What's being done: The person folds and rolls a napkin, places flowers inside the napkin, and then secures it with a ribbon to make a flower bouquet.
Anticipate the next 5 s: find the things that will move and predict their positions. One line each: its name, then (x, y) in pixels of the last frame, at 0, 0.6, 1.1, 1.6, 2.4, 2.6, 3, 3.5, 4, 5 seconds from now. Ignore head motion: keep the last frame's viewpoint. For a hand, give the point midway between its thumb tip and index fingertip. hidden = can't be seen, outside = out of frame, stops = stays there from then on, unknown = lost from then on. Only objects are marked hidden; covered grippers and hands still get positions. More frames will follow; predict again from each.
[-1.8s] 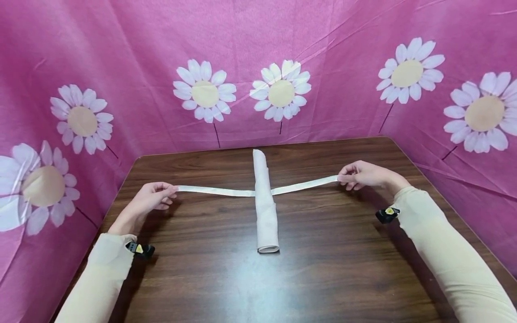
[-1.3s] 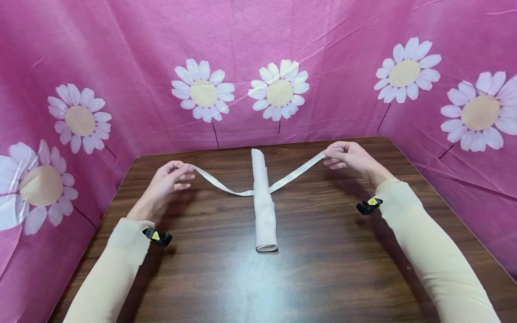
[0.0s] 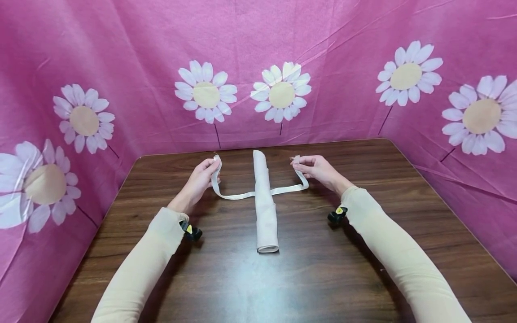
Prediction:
white satin ribbon: (252, 194) (252, 194) (252, 194) (252, 193) (252, 194) (252, 194) (252, 193) (252, 193) (252, 193) (260, 180)
left hand: (223, 164) (227, 165) (234, 165) (243, 160) (252, 164) (255, 163) (255, 165) (252, 162) (252, 165) (257, 180)
right hand: (299, 166) (293, 167) (289, 166) (280, 166) (268, 169) stops

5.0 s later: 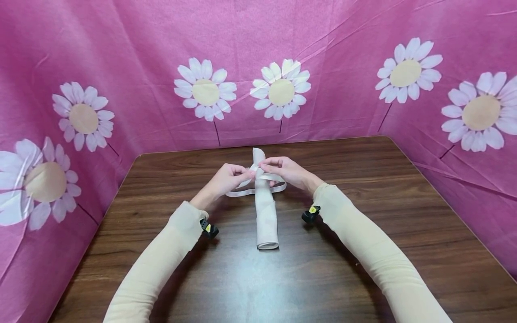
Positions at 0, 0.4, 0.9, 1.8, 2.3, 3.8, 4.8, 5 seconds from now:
left hand: (257, 177) (261, 181) (260, 180) (259, 173) (257, 175) (254, 164) (251, 165) (249, 167)
right hand: (264, 168) (264, 172) (267, 170) (267, 172) (268, 170) (274, 169) (282, 163) (284, 162)

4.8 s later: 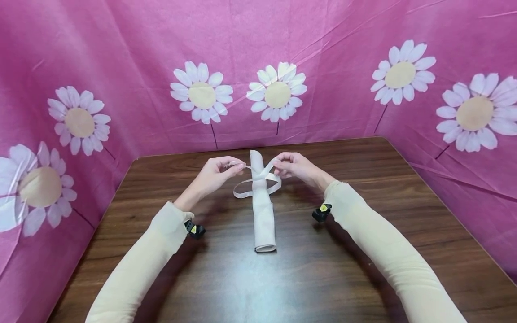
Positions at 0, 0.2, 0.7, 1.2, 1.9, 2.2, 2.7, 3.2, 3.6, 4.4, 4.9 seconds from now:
left hand: (248, 167) (246, 169) (246, 180) (245, 193) (248, 213) (248, 217) (249, 208) (255, 192) (259, 197) (256, 192) (257, 190)
right hand: (278, 165) (281, 164) (285, 161) (286, 159) (285, 158) (285, 158) (287, 158) stops

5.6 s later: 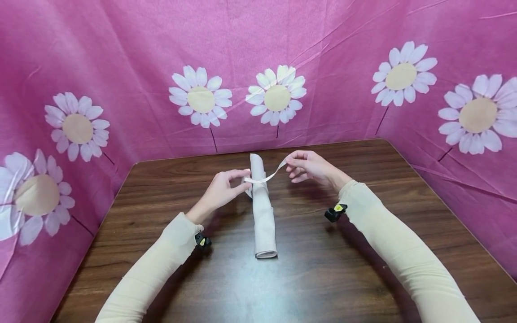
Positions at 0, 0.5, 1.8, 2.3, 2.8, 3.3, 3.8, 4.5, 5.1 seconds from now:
left hand: (255, 180) (249, 173) (243, 185) (239, 192) (236, 195) (235, 197) (234, 199) (233, 200) (239, 206)
right hand: (291, 161) (293, 160) (313, 161) (323, 168) (326, 173) (331, 180) (331, 182) (332, 182) (324, 190)

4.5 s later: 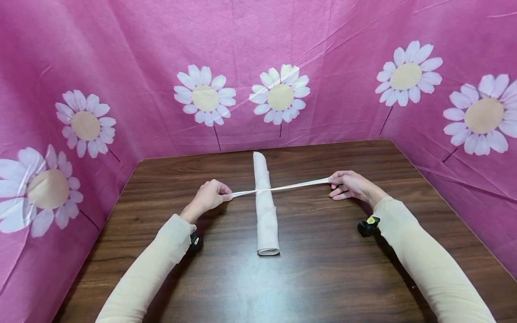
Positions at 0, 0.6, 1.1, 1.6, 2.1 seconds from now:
left hand: (236, 198) (241, 204) (242, 213) (251, 222) (256, 225)
right hand: (335, 182) (326, 190) (311, 220) (299, 232) (296, 238)

